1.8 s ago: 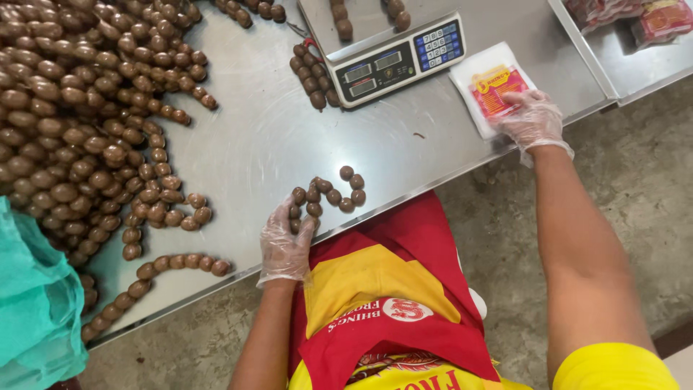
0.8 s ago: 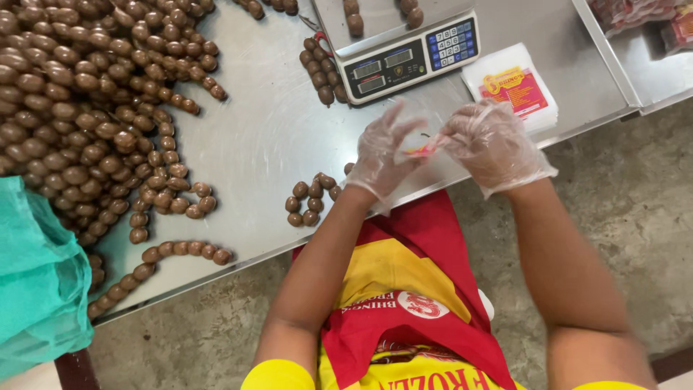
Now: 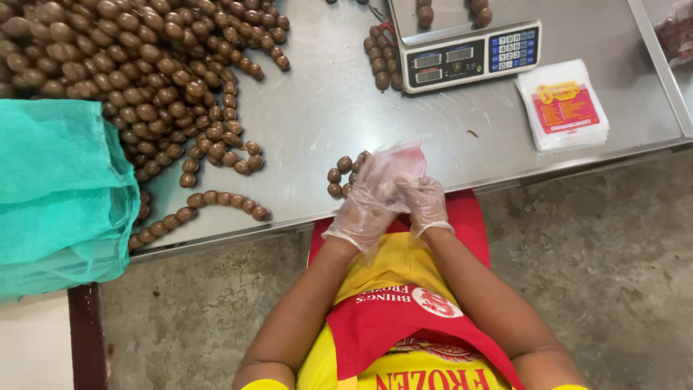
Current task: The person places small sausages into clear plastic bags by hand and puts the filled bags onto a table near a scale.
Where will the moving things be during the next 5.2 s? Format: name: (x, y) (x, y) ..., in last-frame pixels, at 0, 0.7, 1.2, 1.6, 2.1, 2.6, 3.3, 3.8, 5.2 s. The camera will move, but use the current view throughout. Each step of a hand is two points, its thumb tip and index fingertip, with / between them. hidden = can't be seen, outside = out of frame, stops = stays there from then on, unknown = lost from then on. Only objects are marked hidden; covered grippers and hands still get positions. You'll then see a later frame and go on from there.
string of small brown sausages: (345, 166) (345, 166) (345, 166) (345, 166) (345, 166) (345, 166) (345, 166) (345, 166) (381, 193)
clear plastic bag with red and yellow label: (398, 171) (398, 184) (396, 179) (394, 174) (396, 171) (381, 213) (358, 151) (374, 152) (370, 161)
left hand: (394, 198)/(407, 176) (387, 188)/(383, 179) (389, 187)/(394, 176) (391, 195)/(404, 194) (367, 170)/(365, 169) (366, 205)/(366, 202) (348, 178)/(341, 166) (368, 157)/(353, 156) (362, 183)/(352, 170)
right hand: (396, 177)/(400, 180) (379, 199)/(382, 189) (390, 190)/(388, 188) (405, 182)/(402, 183) (415, 188)/(422, 197) (404, 204)/(402, 206) (370, 150)/(378, 152) (400, 182)/(387, 175) (371, 181)/(384, 172)

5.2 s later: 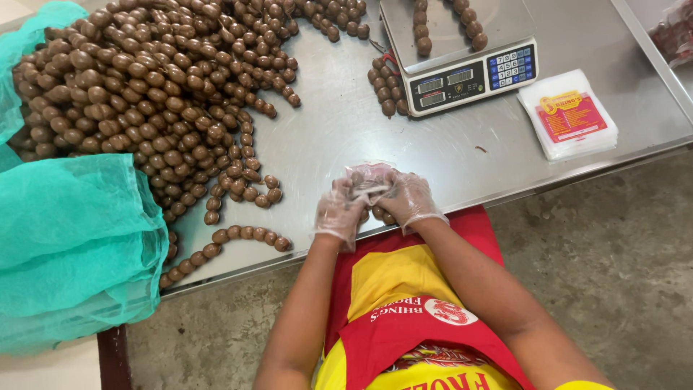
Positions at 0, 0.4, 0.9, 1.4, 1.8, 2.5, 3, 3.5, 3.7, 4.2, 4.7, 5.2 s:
string of small brown sausages: (379, 211) (372, 213) (376, 206) (375, 199) (371, 179) (368, 173) (371, 169) (368, 176) (367, 177) (381, 215) (388, 224) (394, 221)
clear plastic bag with red and yellow label: (370, 182) (366, 185) (368, 185) (367, 182) (369, 181) (366, 179) (369, 177) (366, 180) (366, 180) (374, 200) (374, 212) (382, 217)
left hand: (365, 203)/(355, 191) (369, 226)/(368, 195) (370, 224)/(370, 194) (373, 215)/(371, 189) (369, 205)/(371, 181) (371, 194)/(373, 182) (370, 198)/(372, 181) (353, 194)/(351, 187) (349, 190)/(352, 190) (347, 199)/(353, 198) (380, 219)/(377, 192) (385, 222)/(383, 203)
right hand: (373, 201)/(385, 191) (380, 199)/(388, 180) (384, 225)/(372, 195) (380, 214)/(371, 190) (378, 203)/(376, 182) (382, 194)/(385, 195) (383, 195)/(382, 197) (379, 194)/(381, 197) (385, 194)/(383, 194) (397, 198)/(391, 195) (395, 201)/(388, 196) (392, 229)/(388, 204)

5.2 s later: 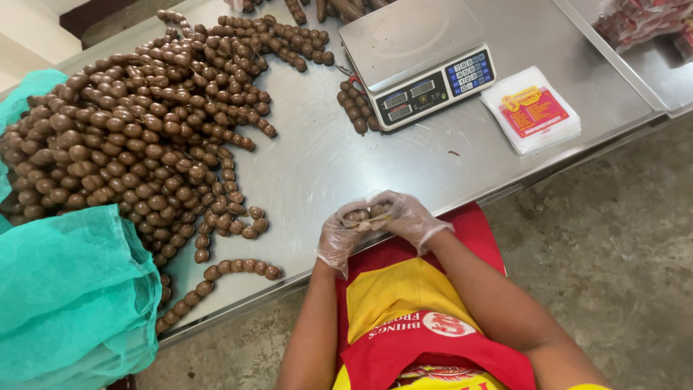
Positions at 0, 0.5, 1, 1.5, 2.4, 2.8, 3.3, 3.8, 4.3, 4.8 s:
string of small brown sausages: (363, 214) (370, 207) (378, 199) (385, 191) (686, 41) hidden hidden hidden hidden hidden
clear plastic bag with red and yellow label: (366, 219) (363, 233) (382, 225) (384, 192) (692, 33) (676, 23) hidden hidden hidden hidden
string of small brown sausages: (253, 117) (253, 117) (253, 117) (253, 117) (253, 117) (253, 117) (253, 117) (245, 110) (288, 143) (312, 182)
left hand: (370, 224)/(366, 206) (351, 229)/(341, 233) (377, 224)/(374, 210) (371, 190)/(375, 185) (437, 148)/(433, 142) (438, 148)/(435, 142) (364, 148)/(360, 142) (271, 120)/(261, 111) (323, 195)/(322, 203) (339, 244)/(333, 240)
right hand: (376, 229)/(369, 206) (377, 231)/(386, 226) (377, 206)/(368, 188) (397, 187)/(393, 177) outside outside (554, 92)/(550, 91) (385, 189)/(384, 185) (365, 188)/(370, 184) (308, 195)/(319, 197)

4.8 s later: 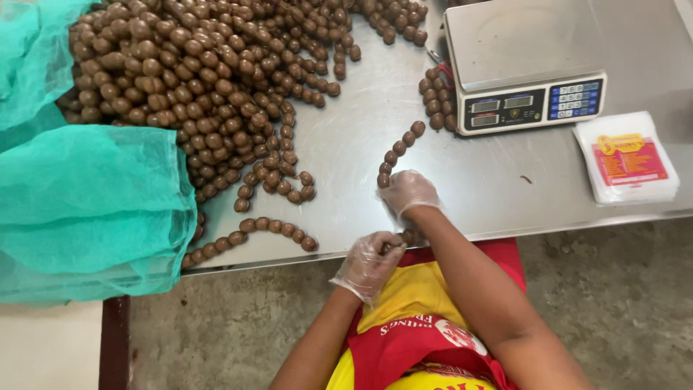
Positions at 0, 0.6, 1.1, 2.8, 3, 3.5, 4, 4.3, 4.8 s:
string of small brown sausages: (387, 173) outside outside (440, 212) (434, 220) (449, 223) (424, 209) (429, 208) (432, 207)
left hand: (403, 250)/(397, 243) (402, 236)/(396, 225) (395, 234)/(394, 221) (410, 179)/(428, 160) (415, 188)/(411, 168) (432, 228)/(440, 193) (412, 225)/(397, 187) (424, 248)/(413, 209) (406, 239)/(399, 202)
right hand: (380, 186)/(389, 190) outside/(506, 15) outside (430, 161)/(428, 164) (457, 200)/(454, 172) (454, 205)/(452, 185) (431, 240)/(443, 225) (429, 237)/(438, 224) (448, 232)/(454, 210)

